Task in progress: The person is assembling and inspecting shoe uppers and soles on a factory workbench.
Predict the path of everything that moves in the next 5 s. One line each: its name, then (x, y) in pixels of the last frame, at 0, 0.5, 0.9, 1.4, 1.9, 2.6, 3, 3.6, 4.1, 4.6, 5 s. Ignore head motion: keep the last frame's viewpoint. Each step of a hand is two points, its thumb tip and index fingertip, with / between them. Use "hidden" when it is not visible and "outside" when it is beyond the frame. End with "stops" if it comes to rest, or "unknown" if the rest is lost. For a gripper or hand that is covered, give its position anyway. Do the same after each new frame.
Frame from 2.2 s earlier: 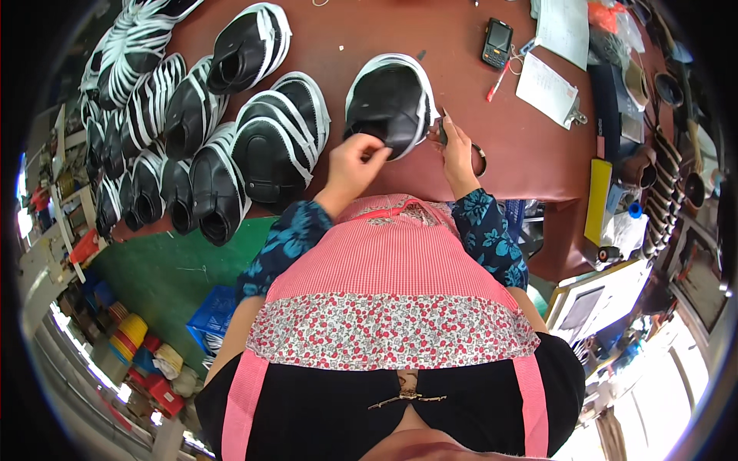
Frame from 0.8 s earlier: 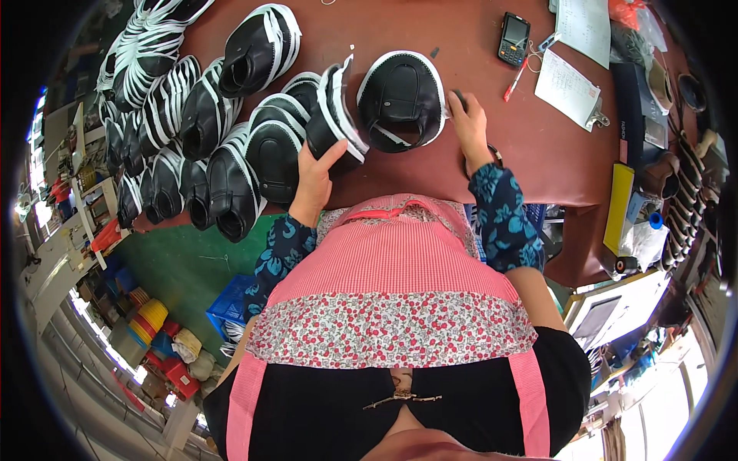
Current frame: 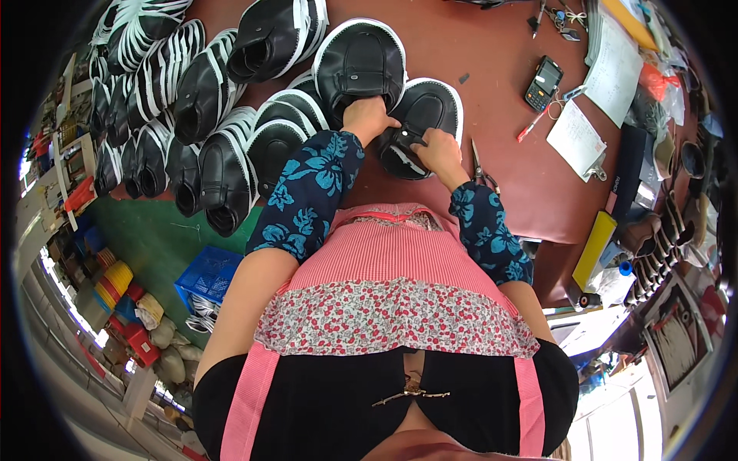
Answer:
black shoe upper with white trim: (360, 69) (362, 67) (360, 68) (359, 68) (360, 68) (361, 67) (360, 69) (357, 69) (358, 66) (391, 61) (390, 60)
small dark rubbing stick: (413, 141) (410, 137) (412, 133) (436, 104) (429, 105) (416, 133) (458, 100) (464, 104) (453, 103) stops
left hand: (397, 126)/(378, 113) (398, 124)/(379, 111) (397, 126)/(377, 110) (399, 122)/(377, 108) (400, 124)/(377, 102) (399, 121)/(379, 105) (399, 124)/(378, 104) (398, 124)/(373, 104) (398, 123)/(374, 101) (438, 106)/(418, 94) (434, 108)/(416, 100)
right hand: (412, 145)/(425, 144) (406, 141)/(421, 143) (410, 141)/(422, 138) (432, 106)/(442, 102) (425, 109)/(433, 104) (412, 138)/(422, 137) (449, 100)/(463, 107) (452, 107)/(465, 110) (444, 109)/(456, 115) stops

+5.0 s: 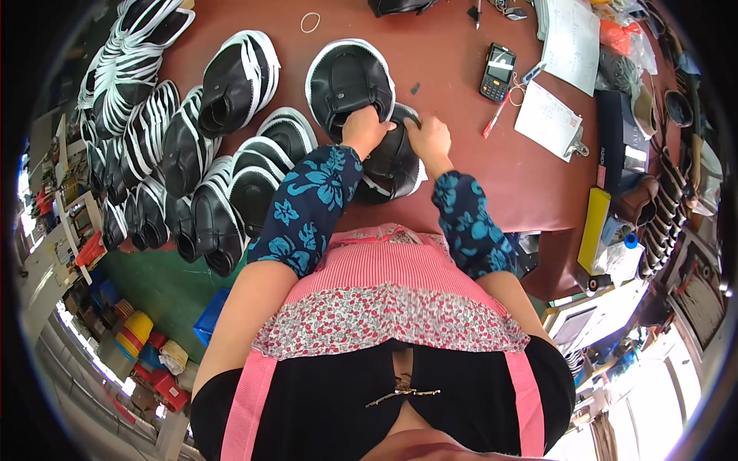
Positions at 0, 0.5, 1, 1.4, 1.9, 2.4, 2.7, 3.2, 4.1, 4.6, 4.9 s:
black shoe upper with white trim: (349, 88) (345, 90) (349, 113) (380, 145) (358, 180) (357, 188) (351, 187) stops
black-handled scissors: hidden hidden (452, 177) (473, 176) (507, 185) stops
small dark rubbing stick: (413, 120) (421, 127) (450, 185) (452, 200) (454, 218) (437, 194) (455, 147) (455, 139) (453, 142) (471, 183) (445, 213)
nested stack of black shoe uppers: (401, 7) (401, 7) (401, 7) (401, 7) (401, 7) (401, 7) (401, 7) outside (460, 5) (440, 177) (420, 223)
left hand: (393, 126)/(375, 122) (394, 127)/(371, 121) (381, 177)/(374, 155) (388, 208)/(383, 196) (373, 239)/(364, 232) (374, 242)/(353, 238) (386, 19)/(382, 1) outside (464, 33)/(455, 19) (440, 148)/(443, 146) (430, 188)/(436, 197)
right hand: (406, 121)/(419, 127) (414, 128)/(427, 130) (444, 186)/(454, 185) (454, 192)/(464, 190) (449, 215)/(459, 218) (429, 195)/(439, 196) (450, 145)/(449, 154) (450, 141)/(451, 151) (447, 142)/(449, 151) (454, 189)/(462, 179) (435, 220)/(451, 215)

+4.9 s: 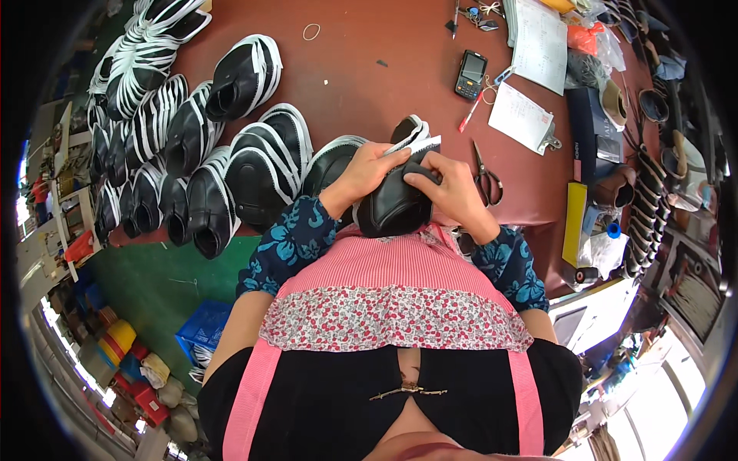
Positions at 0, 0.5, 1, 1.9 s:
small dark rubbing stick: (420, 172) (405, 190) (448, 182) (405, 128)
nested stack of black shoe uppers: (398, 184) (398, 183) (401, 138) (393, 113)
left hand: (406, 151)/(413, 164) (387, 155)/(399, 168) (357, 120)/(393, 119) (389, 122)/(391, 143)
right hand: (411, 177)/(425, 175) (395, 196)/(412, 194) (444, 180)/(437, 164) (401, 126)/(403, 132)

